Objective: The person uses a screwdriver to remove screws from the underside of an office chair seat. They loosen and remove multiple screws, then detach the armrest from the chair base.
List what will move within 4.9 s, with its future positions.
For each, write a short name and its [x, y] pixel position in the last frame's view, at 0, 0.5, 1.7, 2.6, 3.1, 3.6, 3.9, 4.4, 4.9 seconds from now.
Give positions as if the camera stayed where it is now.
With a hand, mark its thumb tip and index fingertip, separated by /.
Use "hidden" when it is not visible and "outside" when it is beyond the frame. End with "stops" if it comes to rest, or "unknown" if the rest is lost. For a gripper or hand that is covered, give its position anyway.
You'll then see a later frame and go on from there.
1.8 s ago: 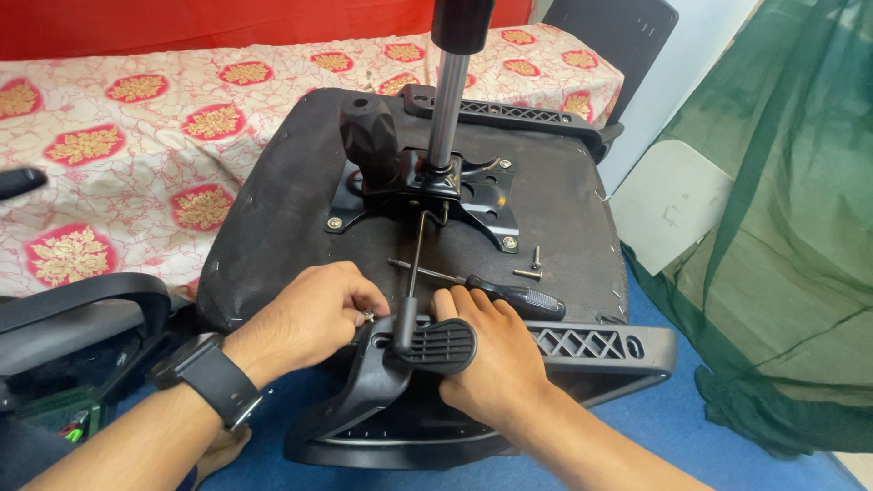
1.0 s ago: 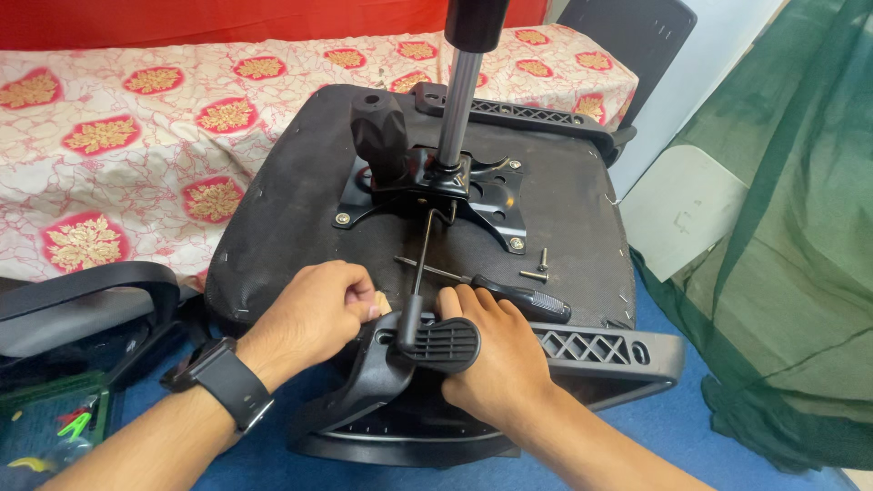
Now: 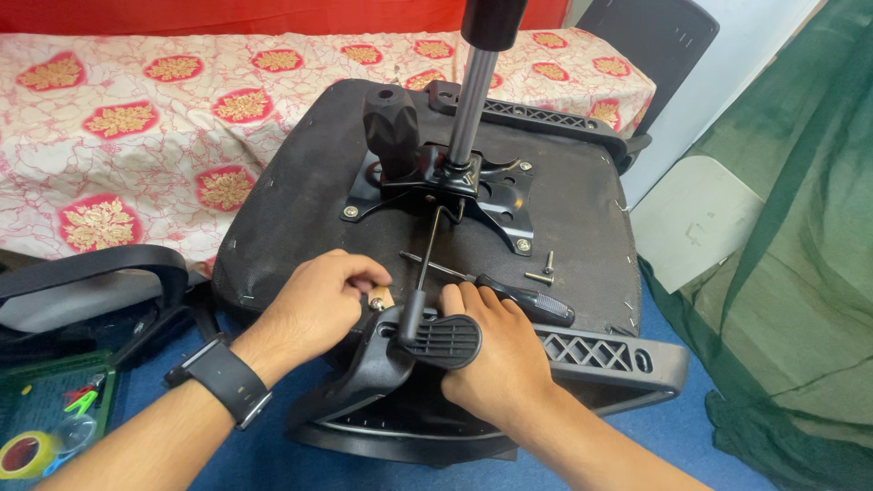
left hand: [364, 288]/[384, 280] [376, 302]/[355, 304] [367, 282]/[386, 274] [380, 308]/[390, 305] [383, 304]/[363, 304] [389, 303]/[359, 301] [374, 312]/[386, 306] [387, 308]/[352, 293] [382, 307]/[365, 312]

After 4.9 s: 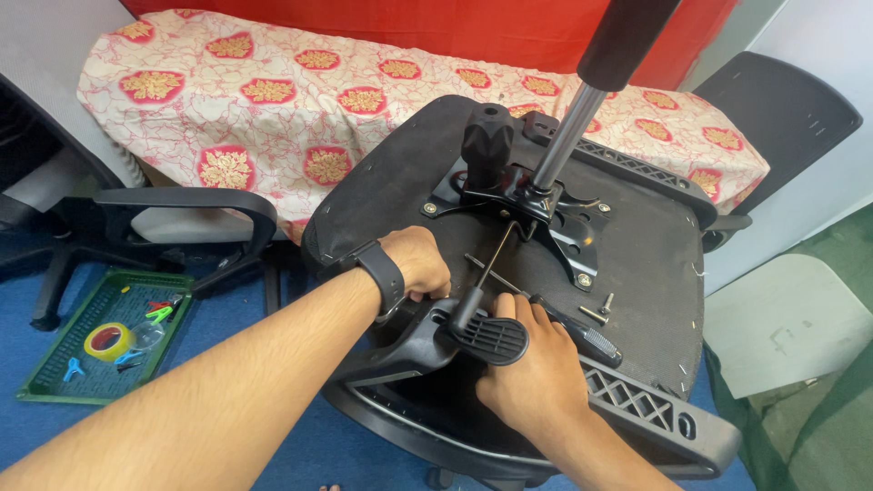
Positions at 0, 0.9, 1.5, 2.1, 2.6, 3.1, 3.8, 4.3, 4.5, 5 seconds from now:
black lattice armrest: [604, 389] [602, 386] [604, 387] [603, 385] [604, 387] [611, 386] [615, 382] [614, 384] [614, 380] [618, 378]
left hand: [438, 294]/[422, 295] [455, 290]/[426, 272] [457, 289]/[431, 277] [454, 287]/[434, 293] [446, 290]/[431, 295] [459, 271]/[446, 288] [457, 281]/[443, 292] [434, 289]/[448, 295] [434, 282]/[442, 294] [444, 286]/[431, 293]

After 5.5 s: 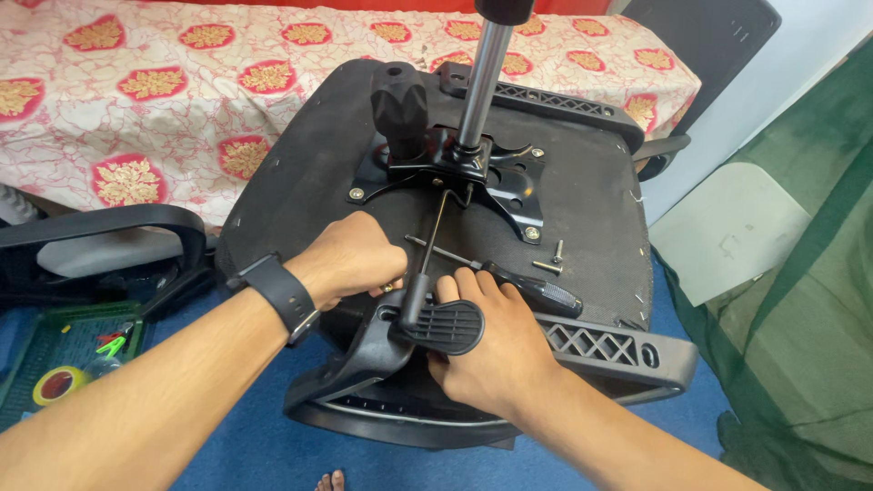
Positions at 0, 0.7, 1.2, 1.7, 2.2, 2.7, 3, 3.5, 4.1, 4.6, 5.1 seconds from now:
black-handled screwdriver: [513, 278] [513, 278] [513, 278] [530, 275] [508, 287] [474, 284] [472, 286] [481, 273] [499, 257] [514, 264] [514, 264]
black lattice armrest: [566, 340] [568, 344] [584, 339] [584, 339] [584, 339] [584, 339] [584, 339] [584, 339] [584, 339] [601, 328] [593, 336]
left hand: [392, 275]/[379, 288] [381, 267]/[379, 285] [364, 282]/[383, 284] [368, 279]/[387, 273] [375, 289]/[387, 281] [384, 288]/[383, 277] [382, 291]/[374, 278] [383, 297]/[387, 283] [399, 281]/[377, 295] [380, 282]/[387, 286] [382, 286]/[395, 284]
right hand: [436, 353]/[446, 303] [425, 356]/[446, 314] [470, 313]/[463, 286] [512, 277]/[512, 253] [504, 285]/[490, 276] [482, 275]/[477, 284] [474, 278]/[498, 300] [474, 289]/[502, 297] [511, 275]/[514, 248] [489, 356]/[467, 297] [489, 339]/[476, 308]

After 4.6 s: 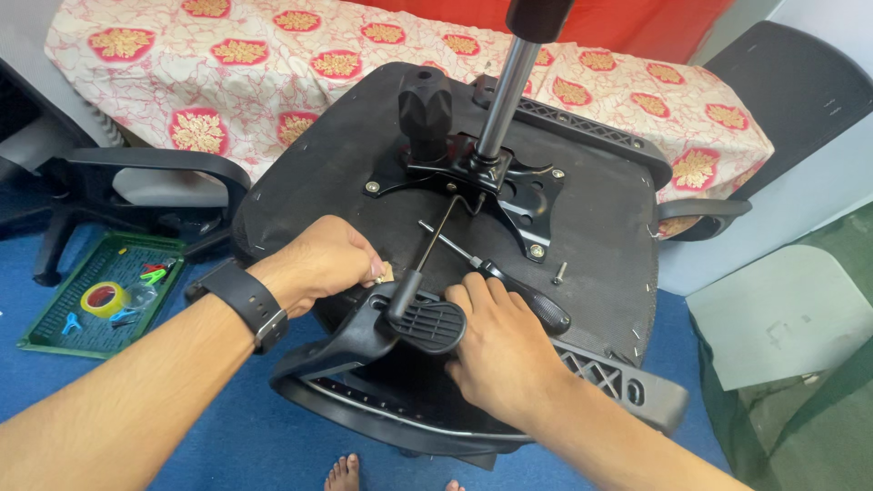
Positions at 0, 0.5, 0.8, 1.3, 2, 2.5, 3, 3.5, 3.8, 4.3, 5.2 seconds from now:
black lattice armrest: [566, 363] [558, 369] [557, 366] [554, 361] [561, 364] [558, 364] [559, 365] [555, 368] [544, 368] [527, 370] [545, 384]
left hand: [372, 273]/[378, 278] [371, 276]/[386, 278] [365, 299]/[378, 282] [377, 282]/[380, 278] [378, 288]/[375, 275] [389, 282]/[361, 285] [399, 274]/[366, 279] [385, 274]/[369, 268] [384, 283]/[376, 283] [376, 277]/[360, 281] [388, 279]/[370, 279]
right hand: [457, 368]/[447, 304] [463, 351]/[456, 317] [458, 353]/[455, 317] [458, 355]/[454, 316] [460, 353]/[461, 322] [458, 355]/[457, 318] [457, 361]/[458, 320] [453, 359]/[456, 316] [447, 362]/[447, 315] [438, 358]/[441, 314] [444, 363]/[445, 314]

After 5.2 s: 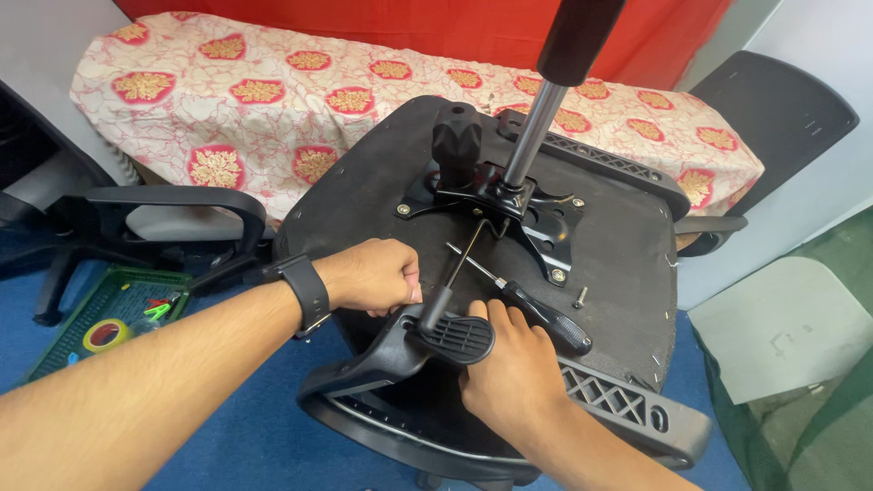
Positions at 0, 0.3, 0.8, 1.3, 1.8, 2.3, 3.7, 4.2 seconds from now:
black lattice armrest: [581, 387] [580, 385] [580, 389] [568, 393] [558, 402] stops
left hand: [418, 294]/[400, 296] [415, 298]/[407, 295] [408, 292]/[407, 298] [408, 295]/[404, 294] [401, 299]/[386, 304] [396, 297]/[404, 299] [412, 295]/[400, 292] [393, 293]/[397, 300]
right hand: [476, 373]/[475, 327] [474, 372]/[477, 336] [470, 378]/[474, 330] [460, 374]/[463, 325] [453, 371]/[458, 329] [456, 370]/[460, 329] [454, 366]/[458, 333] [454, 374]/[459, 334]

